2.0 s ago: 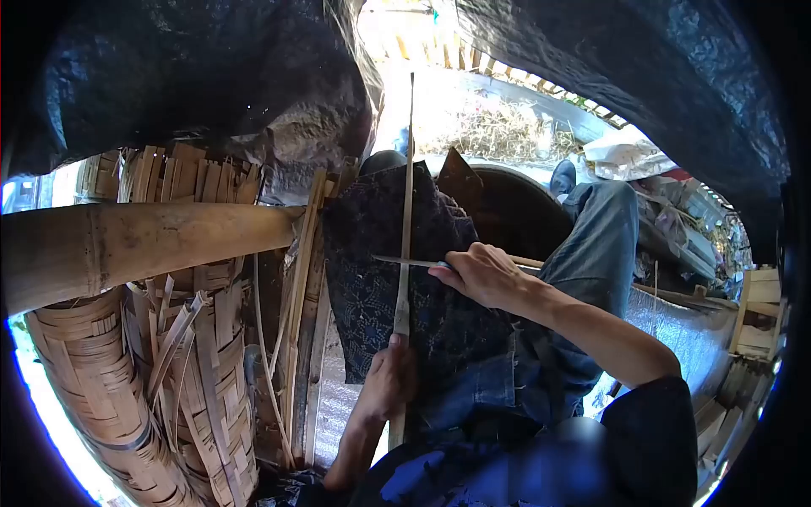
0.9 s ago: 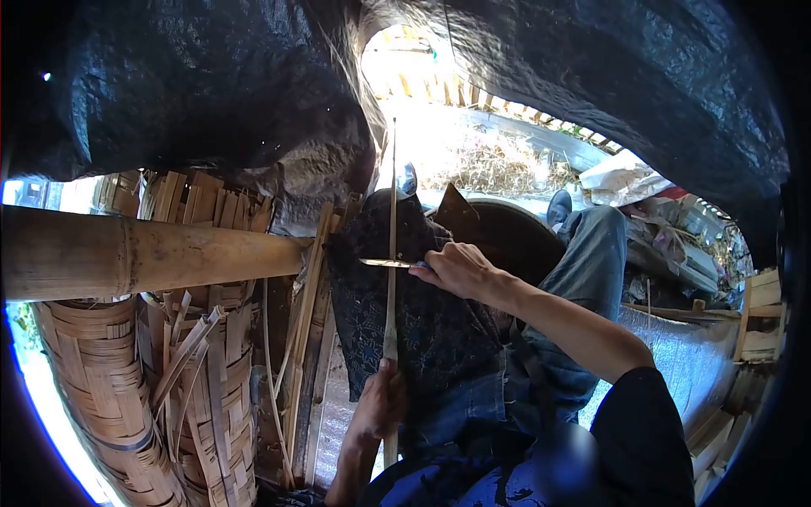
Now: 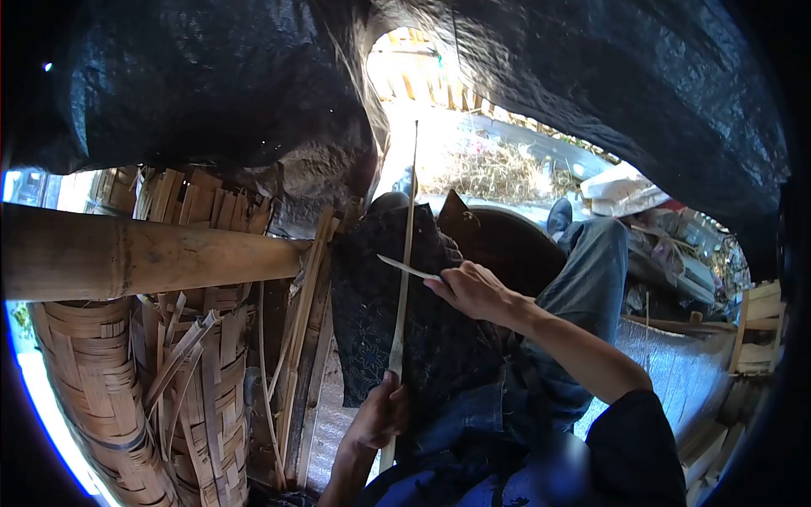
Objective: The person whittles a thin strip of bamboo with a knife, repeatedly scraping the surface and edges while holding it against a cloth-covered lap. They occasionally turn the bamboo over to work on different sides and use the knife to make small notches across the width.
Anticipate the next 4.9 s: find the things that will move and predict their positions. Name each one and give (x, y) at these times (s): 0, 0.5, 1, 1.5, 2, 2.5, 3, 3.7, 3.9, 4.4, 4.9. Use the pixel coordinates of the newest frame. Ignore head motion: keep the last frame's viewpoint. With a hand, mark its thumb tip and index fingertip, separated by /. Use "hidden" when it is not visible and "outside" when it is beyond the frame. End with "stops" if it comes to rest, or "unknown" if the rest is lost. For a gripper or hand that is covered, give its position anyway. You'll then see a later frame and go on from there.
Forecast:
thin bamboo strip: (403, 292) (403, 311) (401, 298) (391, 278) (395, 290) (401, 287) (400, 287) (403, 289) stops
blue-handled knife: (426, 275) (418, 236) (420, 274) (418, 294) (417, 304) (424, 308) (415, 255) (432, 276) (437, 286) (434, 262) (438, 300)
left hand: (386, 369)/(391, 401) (385, 391)/(394, 421) (383, 367)/(388, 398) (382, 348)/(398, 375) (391, 348)/(402, 380) (390, 344)/(399, 375) (387, 347)/(397, 378) (393, 343)/(397, 378) unknown
right hand: (429, 281)/(457, 290) (419, 246)/(446, 253) (426, 283)/(453, 287) (432, 297)/(455, 299) (423, 309)/(451, 307) (431, 318)/(457, 315) (427, 259)/(452, 279) (443, 271)/(460, 280) (447, 284)/(468, 302) (446, 273)/(453, 284) (447, 293)/(465, 306)

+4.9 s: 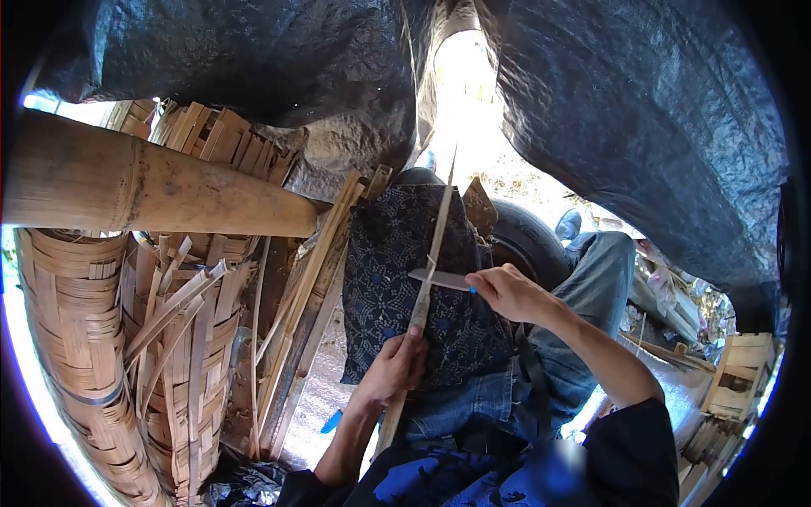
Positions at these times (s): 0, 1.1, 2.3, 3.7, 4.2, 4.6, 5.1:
thin bamboo strip: (431, 266) (426, 264) (433, 272) (434, 270) (442, 281) (416, 268) (425, 265)
blue-handled knife: (459, 283) (469, 288) (444, 284) (437, 283) (450, 291) (458, 299) (447, 283)
right hand: (470, 277)/(483, 293) (478, 286)/(491, 304) (453, 281)/(462, 294) (447, 282)/(467, 300) (460, 292)/(476, 309) (467, 297)/(486, 320) (461, 278)/(470, 291)

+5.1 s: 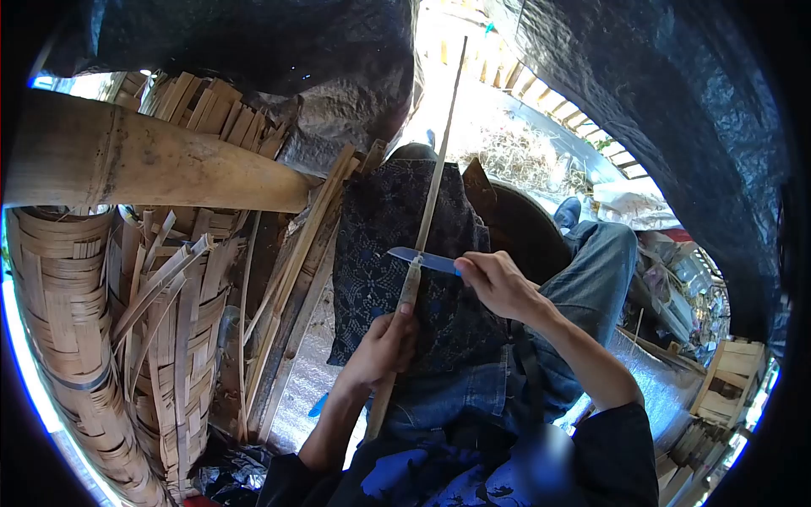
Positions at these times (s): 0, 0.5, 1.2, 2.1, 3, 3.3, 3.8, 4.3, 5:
blue-handled knife: (444, 265) (446, 232) (422, 246) (404, 248) (445, 250) (477, 260) (453, 281) (449, 250) (485, 255)
left hand: (407, 302)/(405, 337) (415, 305)/(416, 336) (412, 303)/(422, 335) (415, 301)/(421, 334) (410, 301)/(410, 334) (403, 296)/(411, 331) stops
right hand: (458, 260)/(468, 275) (448, 263)/(457, 252) (428, 266)/(438, 264) (411, 268)/(423, 278) (459, 251)/(465, 262) (486, 267)/(499, 285) (458, 295)/(476, 288) (462, 263)/(476, 267) (499, 256)/(505, 284)

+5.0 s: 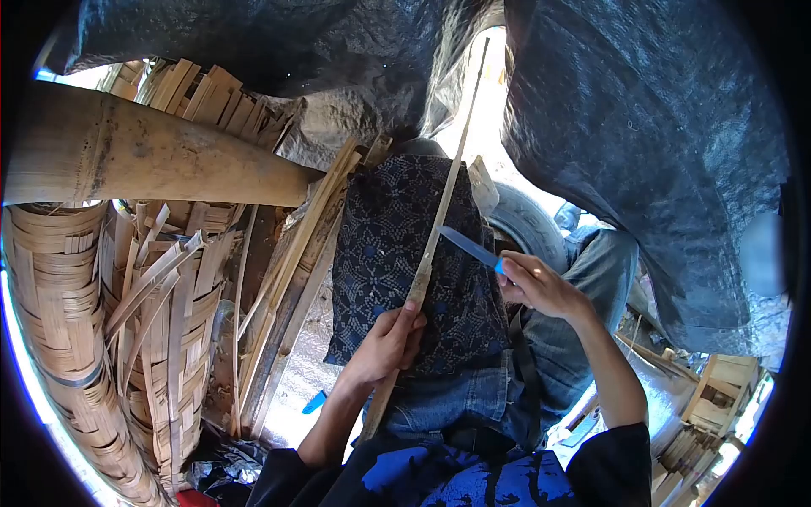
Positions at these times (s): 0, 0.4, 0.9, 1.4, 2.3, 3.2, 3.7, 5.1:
blue-handled knife: (488, 259) (437, 251) (476, 244) (448, 282) (451, 281) (442, 282) (428, 265) (438, 268)
left hand: (410, 300)/(417, 331) (411, 302)/(412, 333) (407, 303)/(410, 330) (431, 317)/(427, 334) (414, 306)/(427, 322) (391, 297)/(410, 331) stops
right hand: (503, 260)/(507, 289) (450, 243)/(459, 249) (498, 243)/(496, 268) (454, 297)/(475, 299) (462, 295)/(484, 302) (453, 299)/(475, 301) (436, 278)/(464, 275) (448, 280)/(465, 277)

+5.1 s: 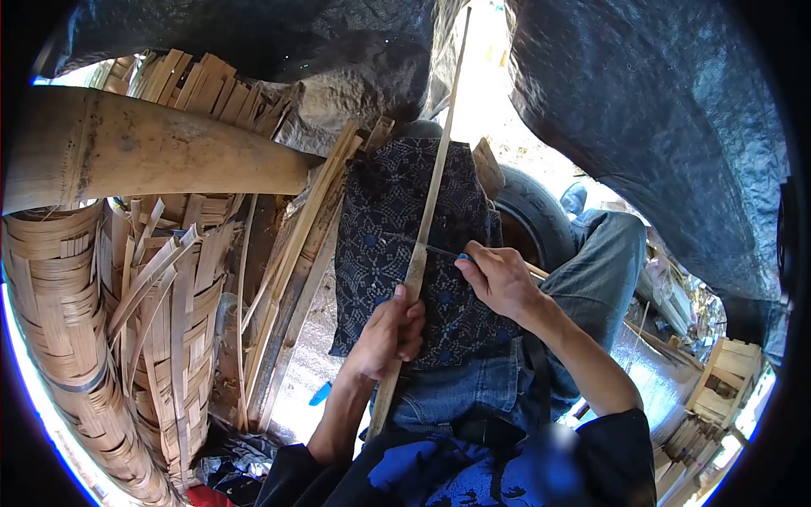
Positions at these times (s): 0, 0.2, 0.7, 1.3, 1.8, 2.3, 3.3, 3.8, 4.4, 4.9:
thin bamboo strip: (424, 228) (423, 229) (424, 230) (429, 223) (426, 226) (433, 226) (432, 225) (440, 230) (438, 230) (454, 235)
blue-handled knife: (445, 252) (442, 250) (438, 252) (449, 229) (446, 252) (469, 195) (476, 118) (455, 262) (458, 244) (464, 255)
left hand: (397, 280)/(409, 319) (398, 280)/(410, 320) (401, 284)/(411, 323) (404, 279)/(415, 316) (402, 279)/(413, 318) (405, 284)/(418, 319) (404, 287)/(422, 316) (419, 298)/(429, 327) (425, 300)/(428, 324) (436, 305)/(434, 327)
right hand: (455, 264)/(473, 261) (453, 260)/(472, 255) (445, 262)/(469, 256) (458, 245)/(476, 238) (453, 268)/(474, 262) (480, 210)/(491, 222) (485, 133)/(494, 157) (461, 278)/(487, 282) (462, 258)/(494, 265) (468, 270)/(496, 279)

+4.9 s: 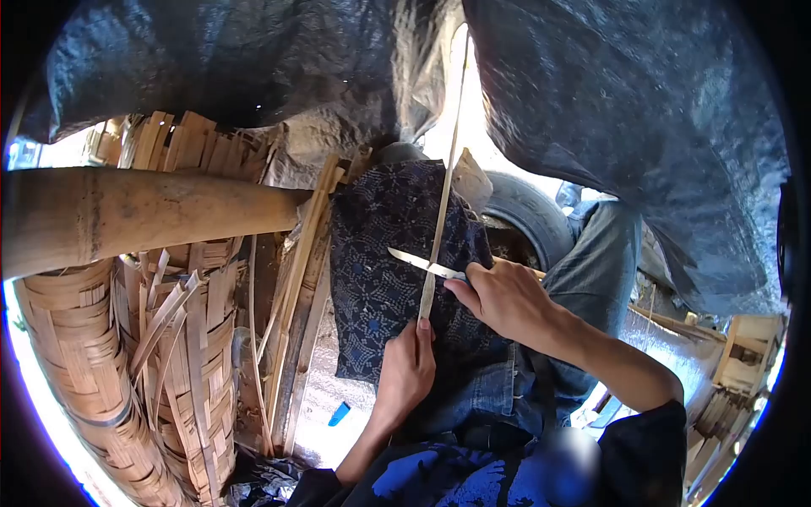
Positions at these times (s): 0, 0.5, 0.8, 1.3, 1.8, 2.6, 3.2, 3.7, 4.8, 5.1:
thin bamboo strip: (435, 252) (429, 251) (418, 260) (411, 258) (405, 273) (432, 274) (412, 255) (406, 273) (422, 259) (416, 257)
blue-handled knife: (445, 271) (443, 203) (463, 110) (428, 272) (445, 153) (451, 217) (428, 274) (421, 232) (437, 297) (431, 292)
left hand: (424, 321)/(426, 342) (419, 329)/(423, 347) (395, 353)/(405, 380) (386, 327)/(388, 352) (382, 348)/(387, 376) (416, 346)/(426, 372) (396, 321)/(403, 349) (390, 340)/(399, 367) (400, 335)/(415, 365) (399, 333)/(412, 365)
right hand: (449, 285)/(480, 290) (448, 216)/(475, 231) (465, 122)/(485, 144) (437, 287)/(464, 287) (449, 159)/(466, 175) (455, 227)/(477, 245) (435, 289)/(467, 292) (429, 245)/(458, 261) (443, 309)/(475, 310) (435, 305)/(469, 305)

